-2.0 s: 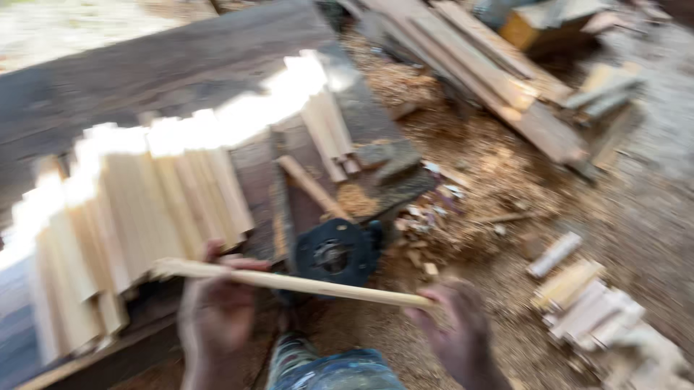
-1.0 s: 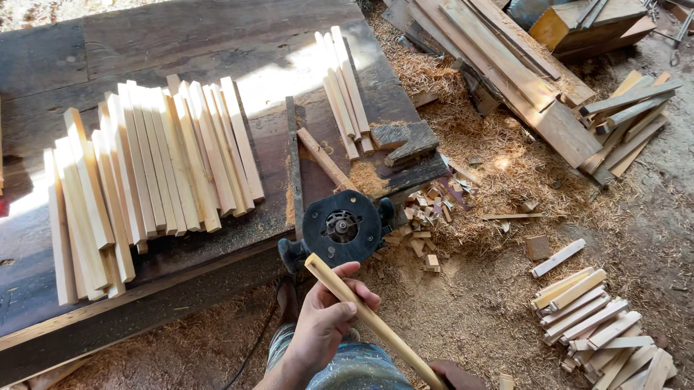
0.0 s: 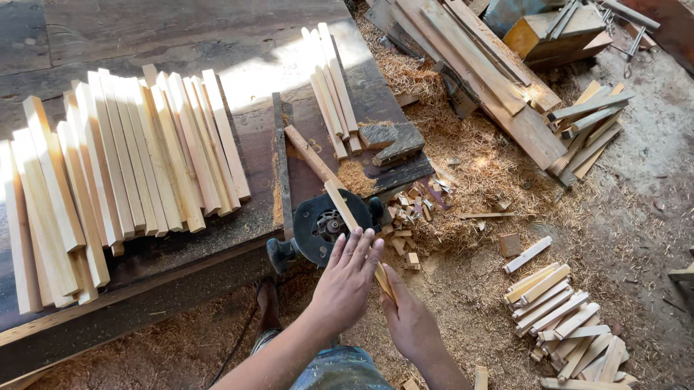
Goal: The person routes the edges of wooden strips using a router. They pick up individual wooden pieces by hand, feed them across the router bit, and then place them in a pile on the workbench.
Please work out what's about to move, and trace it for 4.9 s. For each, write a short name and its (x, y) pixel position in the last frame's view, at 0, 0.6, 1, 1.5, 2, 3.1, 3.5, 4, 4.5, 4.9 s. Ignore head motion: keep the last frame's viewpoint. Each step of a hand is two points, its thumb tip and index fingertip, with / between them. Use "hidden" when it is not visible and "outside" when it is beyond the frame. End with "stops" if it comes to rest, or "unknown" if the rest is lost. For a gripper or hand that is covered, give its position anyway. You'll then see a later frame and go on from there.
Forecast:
yellowish wooden strip: (361, 243) (370, 273) (380, 283) (365, 262) (394, 319) (394, 340) (367, 340) (352, 333) (353, 325) (352, 323)
left hand: (358, 280)/(377, 238) (368, 310)/(384, 271) (367, 314)/(400, 287) (356, 295)/(377, 258) (379, 345)/(404, 319) (378, 302)/(369, 296) (350, 282)/(330, 281) (338, 277)/(324, 259) (338, 267)/(323, 251) (337, 264)/(323, 248)
right hand: (383, 295)/(390, 262) (391, 329)/(400, 293) (398, 344)/(405, 307) (384, 314)/(393, 281) (413, 377)/(413, 347) (435, 384)/outside outside/(399, 386) outside outside outside

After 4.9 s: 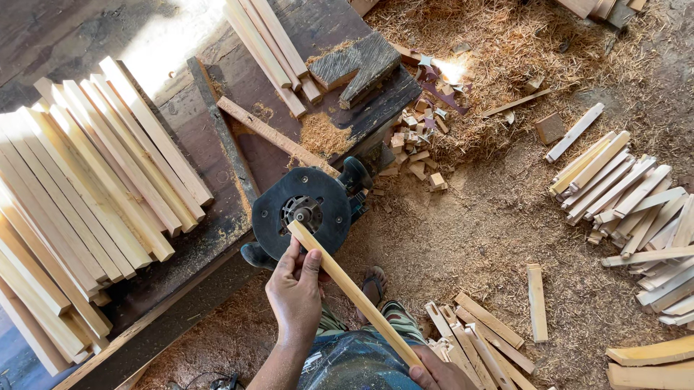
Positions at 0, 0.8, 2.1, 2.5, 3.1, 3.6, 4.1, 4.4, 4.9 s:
yellowish wooden strip: (357, 296) (314, 241) (335, 310) (351, 315) (363, 309) (306, 323) (286, 331) (282, 332) (357, 304)
left hand: (315, 252)/(298, 235) (270, 199)/(258, 186) (267, 310)/(258, 270) (266, 308)/(263, 269) (312, 305)/(301, 283) (249, 302)/(257, 290) (221, 304)/(229, 285) (221, 310)/(226, 287) (336, 297)/(284, 262)
right hand: (415, 359)/(406, 347) (370, 303)/(362, 307) (415, 347)/(410, 315) (425, 344)/(422, 318) (425, 338)/(418, 318) outside/(421, 345) outside/(430, 360) outside/(430, 358) (428, 362)/(422, 346)

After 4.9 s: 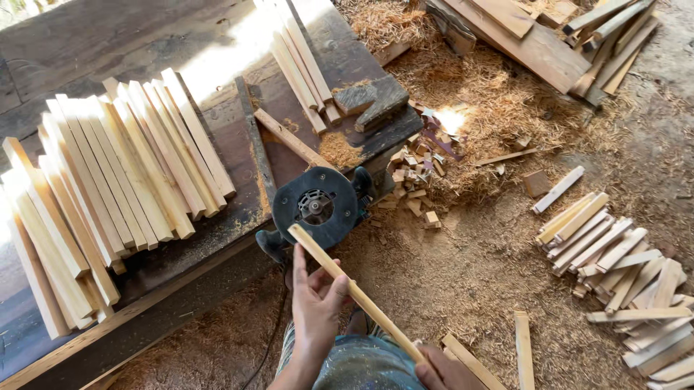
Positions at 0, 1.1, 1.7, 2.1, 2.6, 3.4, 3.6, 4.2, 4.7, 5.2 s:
yellowish wooden strip: (358, 295) (365, 305) (363, 303) (358, 297) (345, 279) (311, 228) (301, 209) (322, 256) (326, 243) (302, 207)
left hand: (341, 274)/(297, 244) (342, 259)/(319, 237) (342, 254)/(319, 234) (335, 248)/(317, 230) (319, 233)/(302, 215) (286, 193)/(271, 179) (275, 179)/(254, 160) (277, 223)/(265, 203) (299, 213)/(274, 192) (270, 178)/(250, 159)
right hand: (420, 363)/(416, 353) (415, 379)/(416, 389) (412, 380)/outside (409, 372)/(412, 386) (396, 348)/(398, 366) (359, 284)/(361, 307) (348, 270)/(358, 295) (377, 315)/(387, 300) (381, 305)/(374, 320) (349, 254)/(365, 284)

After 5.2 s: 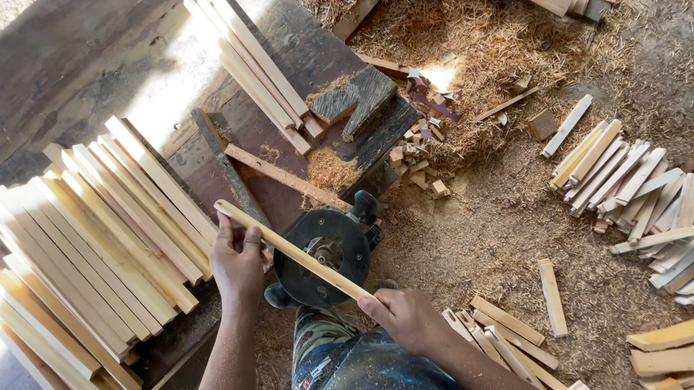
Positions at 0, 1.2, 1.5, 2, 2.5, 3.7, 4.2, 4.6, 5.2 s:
yellowish wooden strip: (297, 255) (253, 236) (233, 226) (206, 208) (133, 204) (319, 347) (316, 341) (309, 343) (257, 167)
left hand: (253, 230)/(223, 210) (188, 182)/(193, 187) (169, 176)/(181, 184) (144, 160)/(160, 171) (14, 210)/(47, 179) (113, 387)/(158, 322) (119, 377)/(163, 317) (125, 371)/(159, 313) (225, 309)/(207, 278)
right hand: (362, 299)/(385, 322) (343, 294)/(365, 246) (324, 287)/(345, 235) (295, 267)/(317, 218) (271, 223)/(285, 170) (440, 296)/(453, 282) (439, 302)/(451, 285) (435, 310)/(442, 289) (365, 221)/(376, 221)

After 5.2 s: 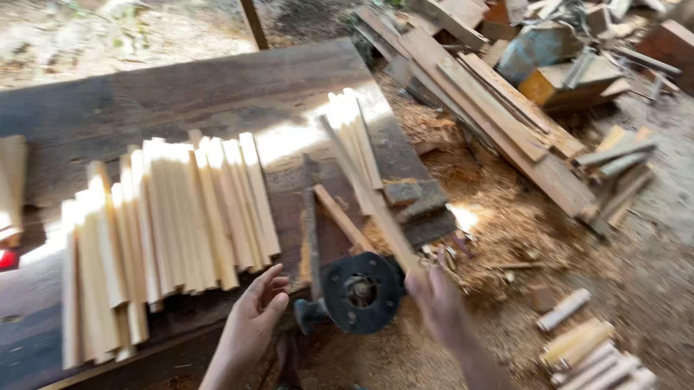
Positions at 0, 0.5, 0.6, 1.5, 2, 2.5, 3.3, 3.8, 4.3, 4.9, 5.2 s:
yellowish wooden strip: (371, 197) (334, 145) stops
pale wooden strip: (145, 225) (145, 225) (152, 206) (296, 311) outside outside outside (397, 388) (390, 374) (389, 334) (384, 316)
left hand: (286, 292)/(279, 263) (200, 263)/(169, 262) (197, 261)/(170, 263) outside/(335, 360) (338, 351)/(300, 320) (376, 356)/(353, 323) (378, 343)/(356, 317) (375, 339)/(356, 316) (367, 325)/(350, 308) (355, 299)/(334, 278) (346, 285)/(326, 265)
right hand: (415, 280)/(417, 287) (385, 192)/(392, 182) (397, 207)/(400, 198) outside/(357, 365) outside outside outside outside outside outside outside

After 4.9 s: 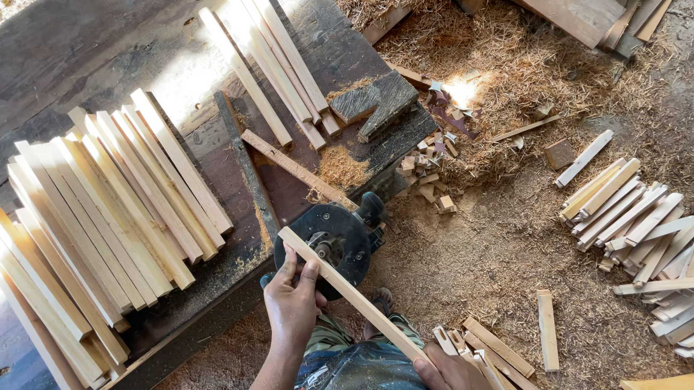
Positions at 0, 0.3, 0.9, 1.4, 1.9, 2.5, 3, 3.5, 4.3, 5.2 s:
pale wooden strip: (354, 297) (341, 284) (309, 257) (281, 234) (271, 228) (243, 213) (218, 193) (182, 178) (259, 303) (251, 237)
left hand: (313, 265)/(290, 246) (300, 253)/(276, 235) (265, 223)/(247, 209) (237, 196)/(224, 187) (220, 182)/(226, 176) (187, 165)/(192, 162) (158, 149)/(171, 147) (95, 165)/(111, 153) (196, 284)/(180, 271) (202, 191)/(193, 189)
right hand: (420, 357)/(420, 362) (410, 340)/(415, 357) (371, 311)/(382, 330) (344, 287)/(360, 312) (342, 288)/(361, 307) (328, 281)/(365, 233) (300, 261)/(336, 209) (292, 202)/(314, 164) (384, 327)/(394, 307) (345, 284)/(370, 245)

